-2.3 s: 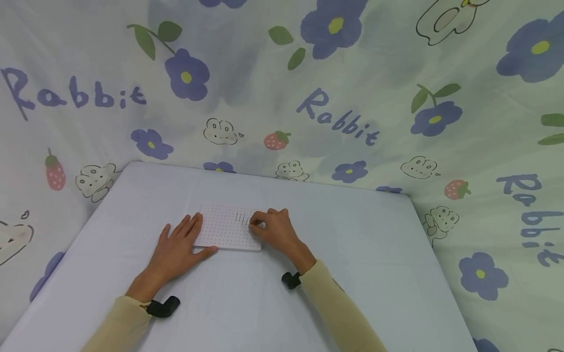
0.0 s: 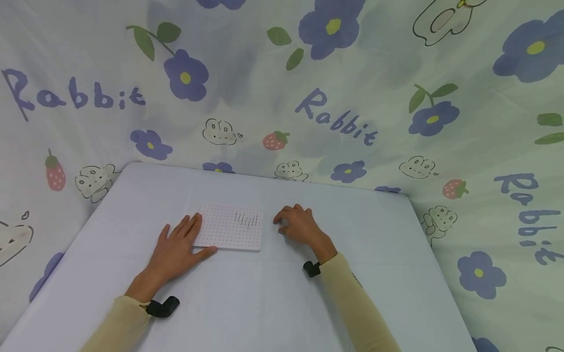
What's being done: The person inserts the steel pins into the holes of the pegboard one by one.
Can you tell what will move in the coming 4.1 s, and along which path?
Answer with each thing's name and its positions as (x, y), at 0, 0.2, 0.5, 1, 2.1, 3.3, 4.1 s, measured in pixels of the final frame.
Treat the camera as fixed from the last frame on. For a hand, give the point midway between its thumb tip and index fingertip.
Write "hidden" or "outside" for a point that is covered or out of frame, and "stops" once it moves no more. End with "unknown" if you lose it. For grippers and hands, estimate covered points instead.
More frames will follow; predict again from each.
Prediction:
small steel pin: hidden hidden (280, 232) (279, 232) (277, 230) (259, 212) hidden
right hand: (267, 229) (268, 230) (269, 230) (270, 230) (272, 231) (252, 208) unknown

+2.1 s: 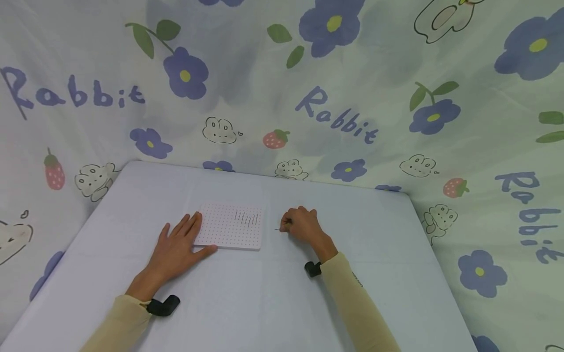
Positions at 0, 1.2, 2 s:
small steel pin: (278, 229) (260, 210) hidden
right hand: (272, 230) (253, 207) unknown

